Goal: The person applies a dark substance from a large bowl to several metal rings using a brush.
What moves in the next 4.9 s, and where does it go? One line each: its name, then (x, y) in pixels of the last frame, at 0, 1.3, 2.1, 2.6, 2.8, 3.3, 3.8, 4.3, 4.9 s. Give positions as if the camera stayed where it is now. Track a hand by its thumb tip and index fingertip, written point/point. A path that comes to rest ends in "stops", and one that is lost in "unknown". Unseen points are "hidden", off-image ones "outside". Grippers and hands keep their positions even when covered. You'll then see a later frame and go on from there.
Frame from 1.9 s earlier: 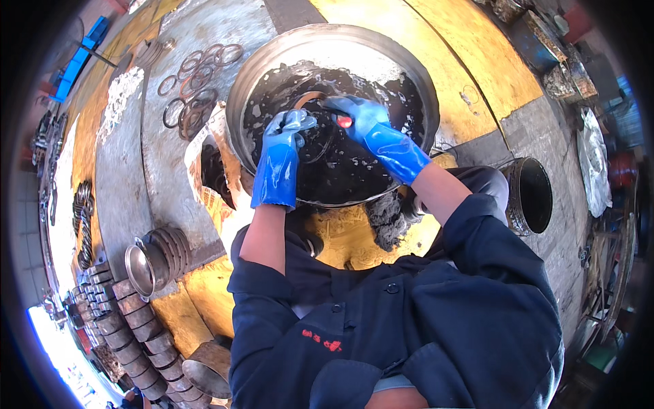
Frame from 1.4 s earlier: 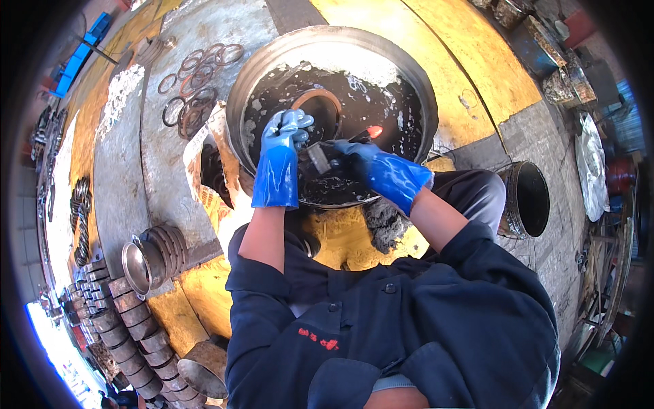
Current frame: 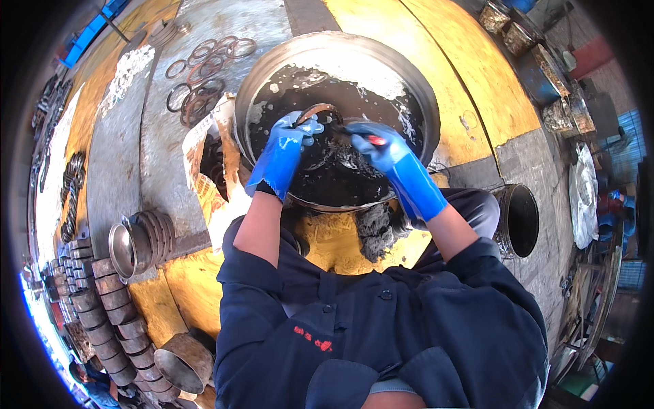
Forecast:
brush with red-tipped black handle: (356, 134) (377, 157) (388, 154) (372, 159) (369, 160) (379, 145) (383, 140) (403, 125) (426, 112)
bunch of rusty metal rings: (315, 136) (330, 121) (347, 135) (230, 36) hidden hidden hidden hidden hidden
left hand: (319, 127)/(318, 123) (298, 111)/(306, 107) (328, 139)/(330, 145) (247, 64)/(259, 64) (278, 93)/(279, 91) (303, 98)/(291, 95) (328, 86)/(325, 88) (354, 91)/(349, 89) (343, 112)/(348, 114)
right hand: (354, 139)/(351, 129) (368, 159)/(369, 151) (378, 160)/(377, 149) (370, 160)/(370, 152) (363, 161)/(363, 152) (375, 152)/(375, 140) (381, 144)/(384, 133) (400, 126)/(401, 120) (420, 111)/(417, 108)

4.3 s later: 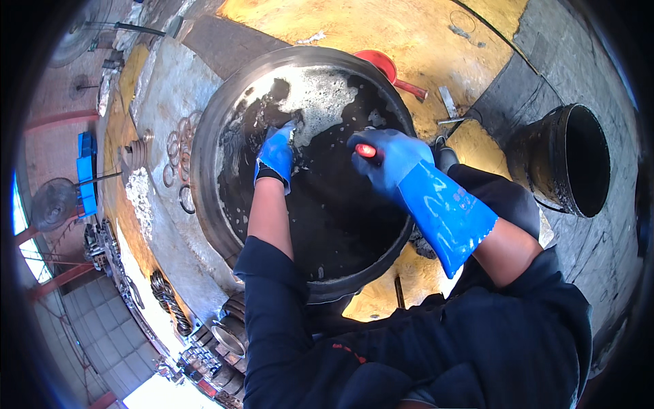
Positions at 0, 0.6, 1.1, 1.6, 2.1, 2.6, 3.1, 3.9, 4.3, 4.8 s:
brush with red-tipped black handle: (364, 150) (384, 104) (381, 96) (366, 107) (329, 146) (296, 214) (327, 172) (271, 195) (328, 176) (300, 216)
bunch of rusty metal rings: hidden hidden hidden (327, 172) (307, 204) (302, 244) (287, 229) (277, 233) (274, 222) (287, 234)
left hand: (296, 123)/(294, 116) (307, 148)/(315, 139) (314, 158)/(335, 135) (320, 189)/(322, 180) (300, 219)/(301, 210) (302, 238)/(298, 221) (274, 235)/(272, 220) (263, 233)/(263, 220) (261, 218)/(261, 204) (279, 229)/(280, 217)
right hand: (360, 157)/(358, 141) (374, 115)/(369, 107) (373, 109)/(367, 100) (362, 119)/(361, 114) (328, 163)/(321, 153) (294, 220)/(285, 212) (323, 187)/(332, 173) (269, 205)/(258, 194) (320, 186)/(318, 184) (295, 213)/(281, 205)

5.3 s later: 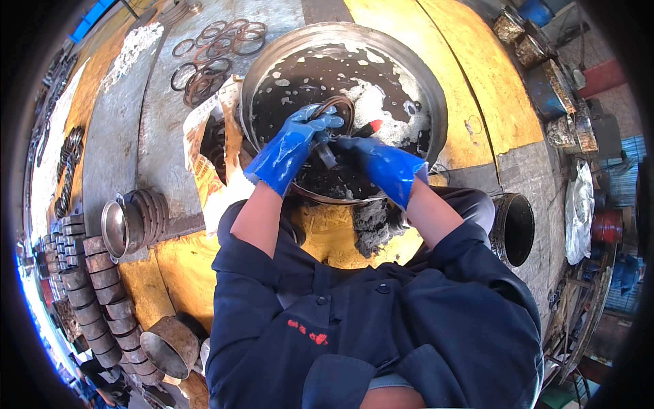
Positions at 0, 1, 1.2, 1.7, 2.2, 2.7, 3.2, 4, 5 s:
brush with red-tipped black handle: (345, 142) (377, 136) (377, 132) (371, 134) (348, 116) (351, 149) (346, 115) (353, 148) (378, 141)
bunch of rusty metal rings: (331, 125) (333, 115) (329, 114) (337, 141) (322, 139) (312, 123) (313, 129) (306, 113) (333, 135)
left hand: (327, 122)/(329, 114) (300, 104)/(312, 97) (319, 115)/(314, 105) (333, 142)/(335, 132) (317, 122)/(315, 115) (310, 113)/(303, 102) (309, 117)/(307, 109) (303, 108)/(296, 97) (331, 134)/(333, 124)
right hand: (339, 140)/(331, 143) (366, 132)/(362, 135) (367, 138)/(367, 140) (365, 140)/(363, 136) (346, 120)/(342, 112) (346, 143)/(345, 147) (346, 123)/(339, 112) (355, 142)/(349, 142) (374, 141)/(374, 138)

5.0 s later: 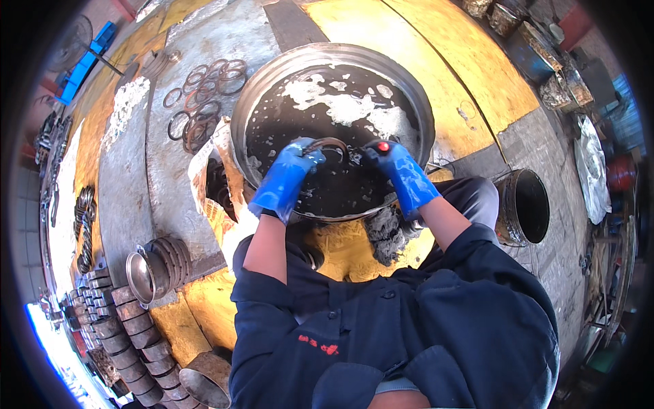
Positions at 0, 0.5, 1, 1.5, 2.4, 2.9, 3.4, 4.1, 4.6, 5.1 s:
brush with red-tipped black handle: (372, 150) (345, 128) (338, 173) (352, 151) (366, 158) (337, 163) (376, 136) (319, 173) (313, 167) (329, 151)
bunch of rusty metal rings: (326, 155) (310, 154) (302, 147) (318, 144) (301, 145) (305, 145) (337, 162) (323, 152) (317, 153) (306, 158)
left hand: (324, 154)/(323, 145) (300, 141)/(301, 137) (293, 139)/(292, 132) (309, 137)/(310, 129) (294, 135)/(295, 128) (298, 135)/(298, 128) (330, 161)/(335, 152) (309, 142)/(308, 139) (307, 150)/(307, 148) (305, 167)/(305, 155)
right hand: (368, 152)/(367, 149) (342, 132)/(336, 126) (338, 163)/(336, 167) (345, 149)/(345, 148) (356, 157)/(354, 154) (339, 168)/(333, 157) (377, 135)/(372, 129) (316, 182)/(311, 174) (322, 174)/(322, 165) (334, 149)/(328, 142)

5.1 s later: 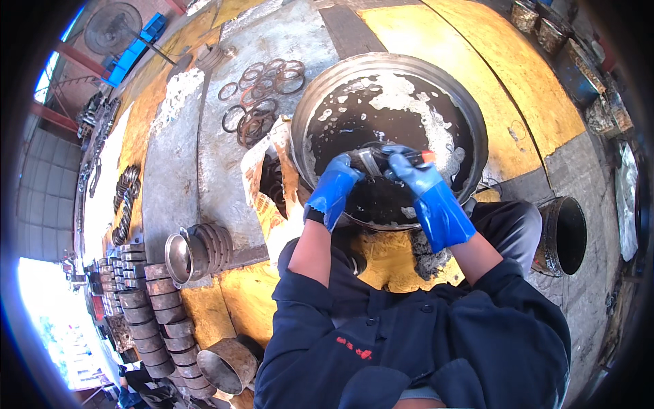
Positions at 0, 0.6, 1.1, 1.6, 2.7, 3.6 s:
brush with red-tipped black handle: (390, 160) (433, 150) (393, 154) (397, 184) (441, 154) (389, 145)
bunch of rusty metal rings: (366, 164) (377, 153) (370, 168) (367, 164) (369, 159) (367, 155)
left hand: (364, 172)/(365, 161) (371, 155)/(375, 150) (360, 158)/(369, 156) (359, 160)/(365, 155) (345, 139)/(355, 141) (357, 137)/(361, 140)
right hand: (395, 158)/(390, 150) (417, 146)/(416, 144) (386, 161)/(380, 152) (390, 185)/(388, 183) (423, 151)/(421, 150) (392, 150)/(385, 130)

